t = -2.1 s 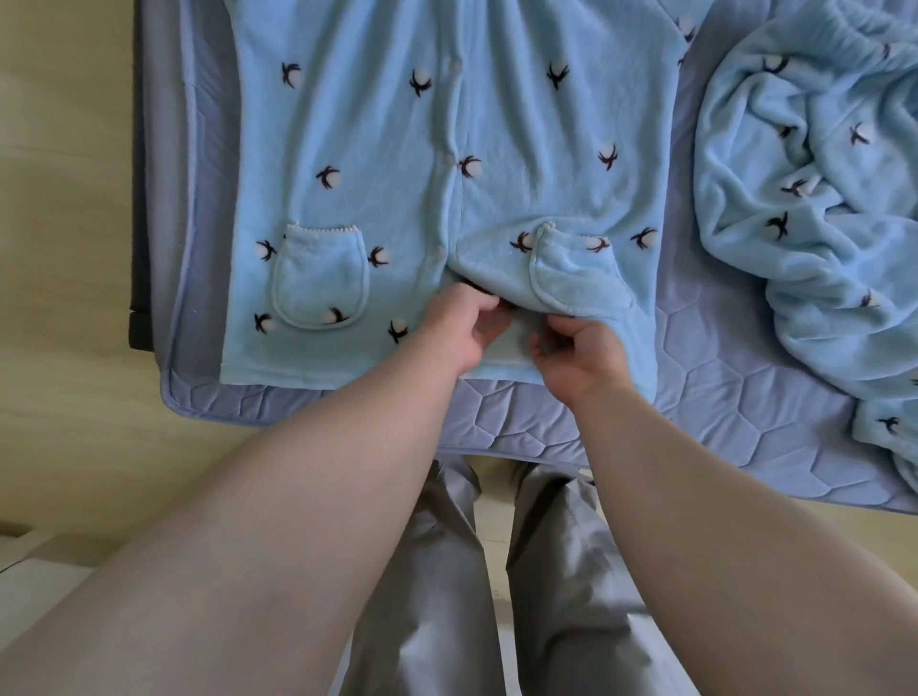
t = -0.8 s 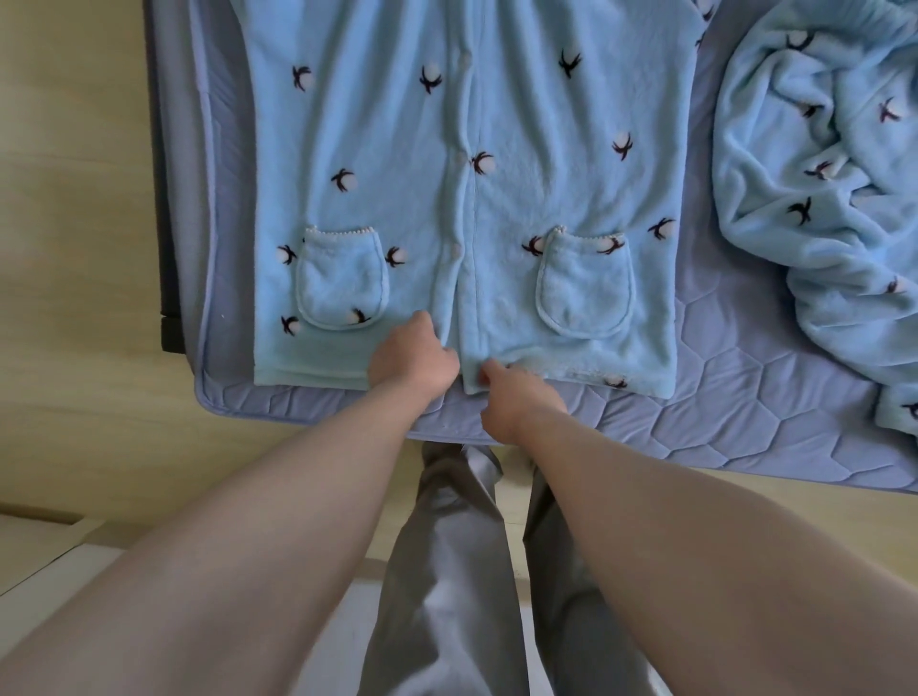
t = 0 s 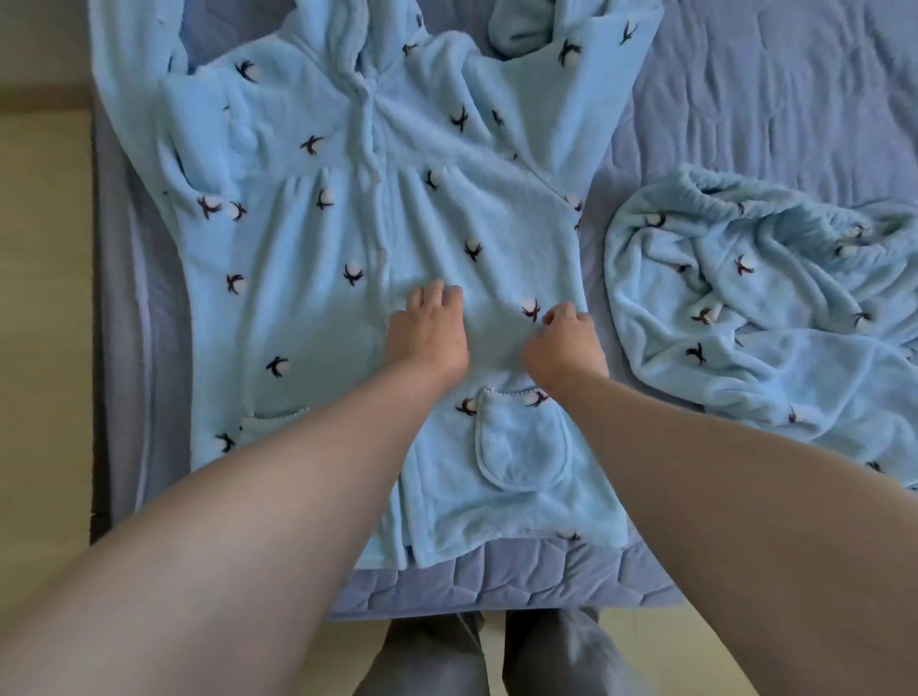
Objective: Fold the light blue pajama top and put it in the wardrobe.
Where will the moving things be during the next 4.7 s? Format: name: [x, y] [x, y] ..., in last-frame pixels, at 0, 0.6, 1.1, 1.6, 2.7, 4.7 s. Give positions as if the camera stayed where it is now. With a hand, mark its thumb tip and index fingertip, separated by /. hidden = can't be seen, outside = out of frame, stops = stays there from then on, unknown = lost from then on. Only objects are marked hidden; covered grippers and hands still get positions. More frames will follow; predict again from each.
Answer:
light blue fleece pajama top: [394, 294] [392, 268] [400, 244] [450, 193] [410, 238] [417, 271]
left hand: [458, 332]/[452, 294] [491, 268]/[481, 203] [537, 121]/[526, 94] [601, 120]/[573, 103] [508, 266]/[481, 218] [505, 50]/[491, 54]
right hand: [551, 337]/[548, 324] [579, 78]/[593, 109] [683, 114]/[675, 95] [819, 6]/[793, 12] [560, 394]/[533, 346] [583, 211]/[563, 213]

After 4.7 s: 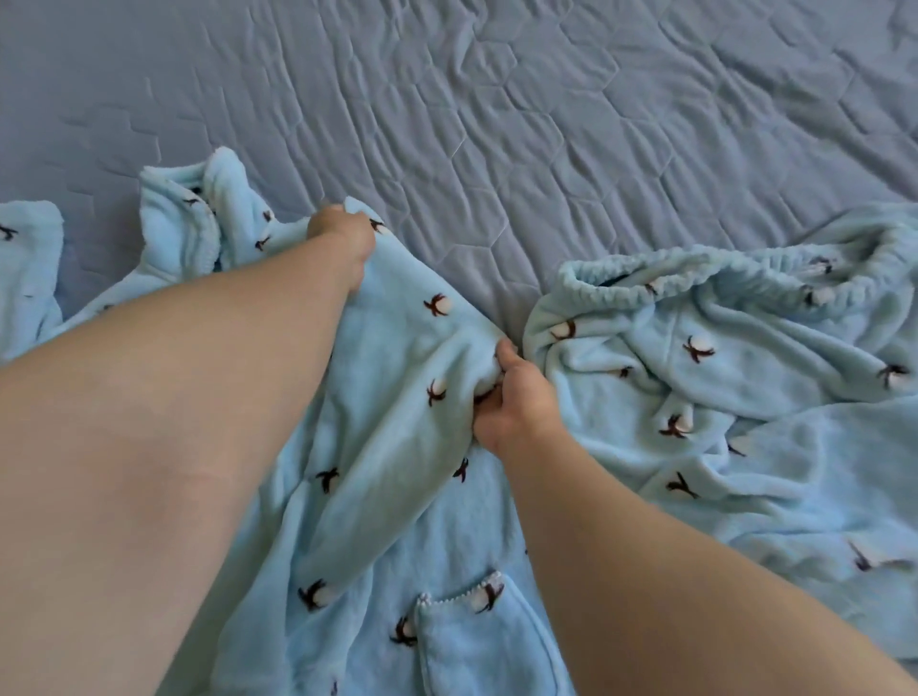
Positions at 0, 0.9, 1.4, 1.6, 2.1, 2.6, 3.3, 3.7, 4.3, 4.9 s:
light blue fleece pajama top: [316, 466] [277, 506] [274, 513] [259, 513] [261, 512] [249, 515] [295, 487] [289, 492] [254, 492] [130, 488]
left hand: [354, 213]/[349, 218] [230, 576]/[246, 578] outside/[190, 689] outside outside [76, 604]/[85, 619] [144, 597]/[88, 547] [145, 605]/[99, 546] [118, 634]/[106, 550] outside/[1, 345]
right hand: [486, 341]/[469, 347] [393, 500]/[391, 522] outside outside outside outside [221, 627]/[243, 571] [220, 621]/[244, 570] [207, 619]/[234, 569] outside/[27, 422]

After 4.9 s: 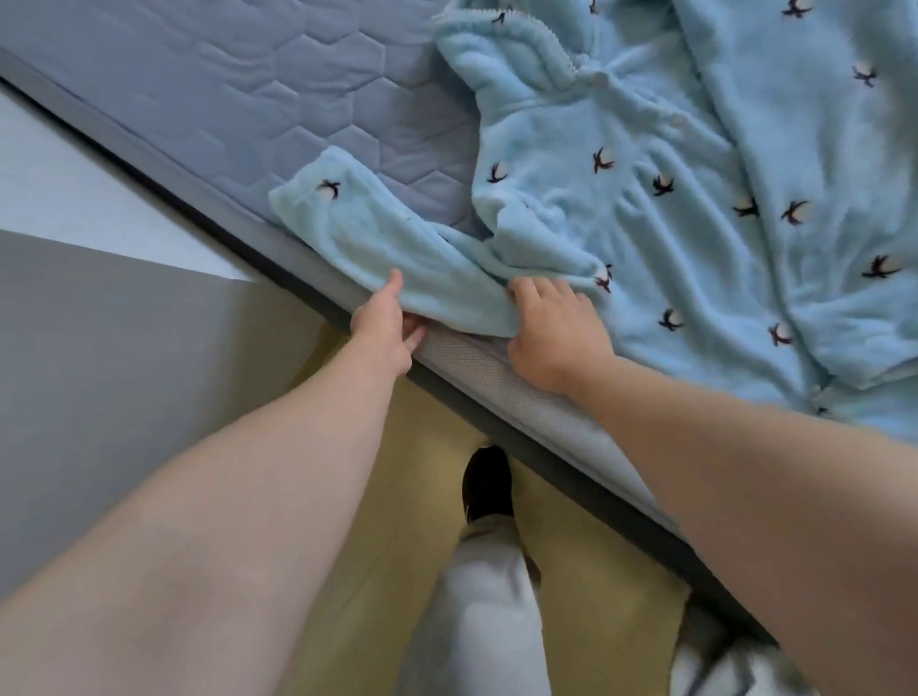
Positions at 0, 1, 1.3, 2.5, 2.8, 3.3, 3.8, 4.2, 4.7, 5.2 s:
light blue fleece pajama top: [746, 194] [772, 224] [783, 232] [807, 214] [802, 207] [789, 200] [806, 193] [786, 200] [785, 197] [778, 199]
left hand: [405, 271]/[402, 288] [402, 529]/[437, 487] [410, 552]/[461, 506] [523, 305]/[529, 287] [548, 306]/[566, 300] [551, 296]/[553, 299] [542, 283]/[532, 279] [544, 197]/[533, 177] [655, 327]/[685, 241] [629, 335]/[617, 253]
right hand: [515, 337]/[513, 298] [473, 566]/[444, 519] [447, 506]/[447, 497] [814, 323]/[814, 338] [847, 246]/outside [860, 220]/[873, 225] outside outside outside outside

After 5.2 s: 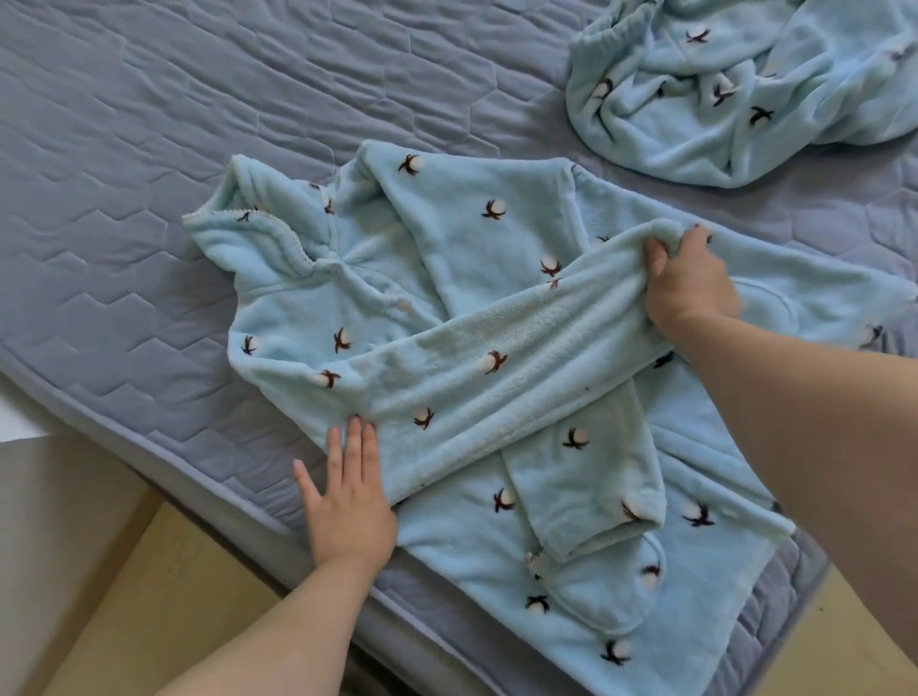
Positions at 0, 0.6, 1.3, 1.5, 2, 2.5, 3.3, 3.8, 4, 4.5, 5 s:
light blue fleece pajama top: [495, 373] [500, 367] [453, 376] [466, 381] [458, 371] [495, 352] [634, 415] [639, 423] [637, 426] [611, 422] [619, 423]
left hand: [384, 495]/[358, 423] [436, 468]/[411, 399] [258, 327]/[250, 340] [262, 343]/[260, 346] [251, 347]/[251, 341] [363, 386]/[367, 383] [687, 542]/[628, 478] [674, 534]/[687, 499] [682, 549]/[683, 502] [513, 409]/[487, 387] [548, 440]/[541, 383]
right hand: [658, 237]/[686, 244] [580, 297]/[605, 296] [378, 171]/[374, 137] [393, 174]/[392, 157] [380, 144]/[380, 137] [476, 90]/[435, 114] [684, 287]/[693, 312] [707, 341]/[733, 347] [719, 357]/[756, 355] [648, 446]/[657, 394] [604, 436]/[629, 383]

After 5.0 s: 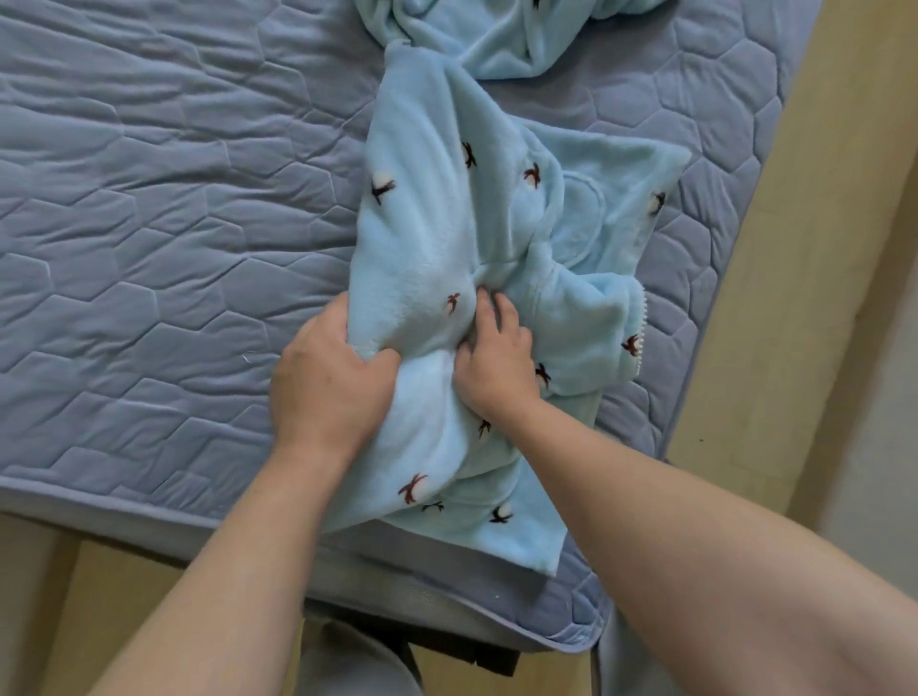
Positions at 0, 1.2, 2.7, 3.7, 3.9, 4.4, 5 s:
light blue fleece pajama top: [466, 323] [554, 328] outside [475, 456] [484, 441] [463, 439] [437, 445]
left hand: [385, 351]/[373, 302] [538, 287]/[510, 303] [481, 659]/[437, 305] [464, 328]/[481, 413] [496, 377]/[495, 411] [424, 475]/[405, 440] [392, 463]/[429, 467]
right hand: [467, 340]/[481, 287] [593, 313]/[576, 319] [617, 476]/[529, 438] [542, 380]/[510, 397] [559, 355]/[514, 361] [519, 421]/[571, 308] [406, 436]/[426, 354]

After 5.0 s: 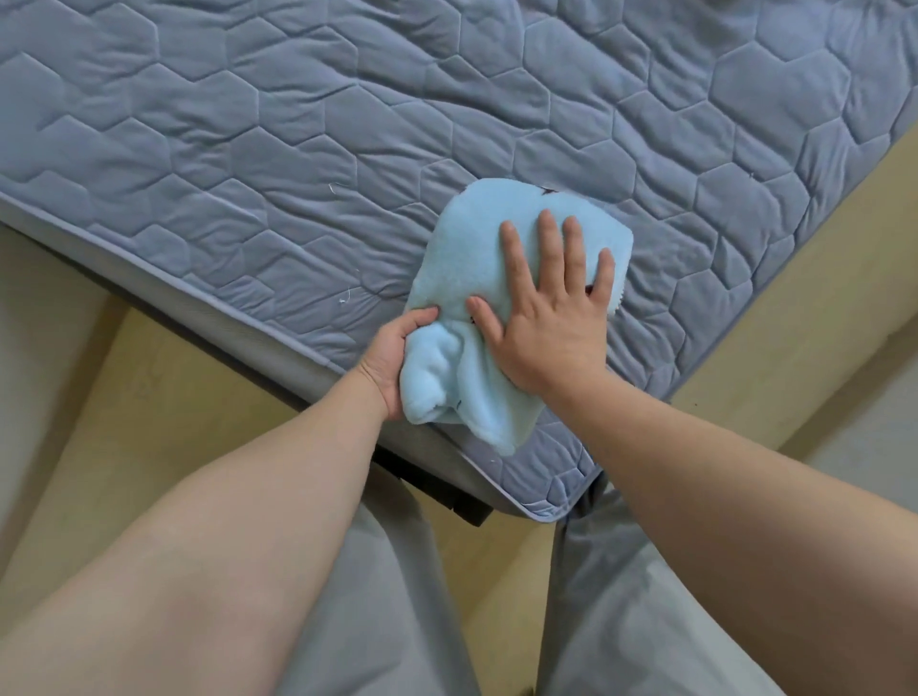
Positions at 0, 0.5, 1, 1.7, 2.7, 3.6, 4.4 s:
light blue fleece pajama top: [499, 313] [506, 325] [518, 315] outside hidden hidden hidden
left hand: [455, 317]/[479, 333] [468, 365]/[434, 316] [483, 350]/[454, 309] outside unknown
right hand: [478, 295]/[517, 227] [516, 239]/[553, 237] [534, 223]/[552, 209] outside unknown

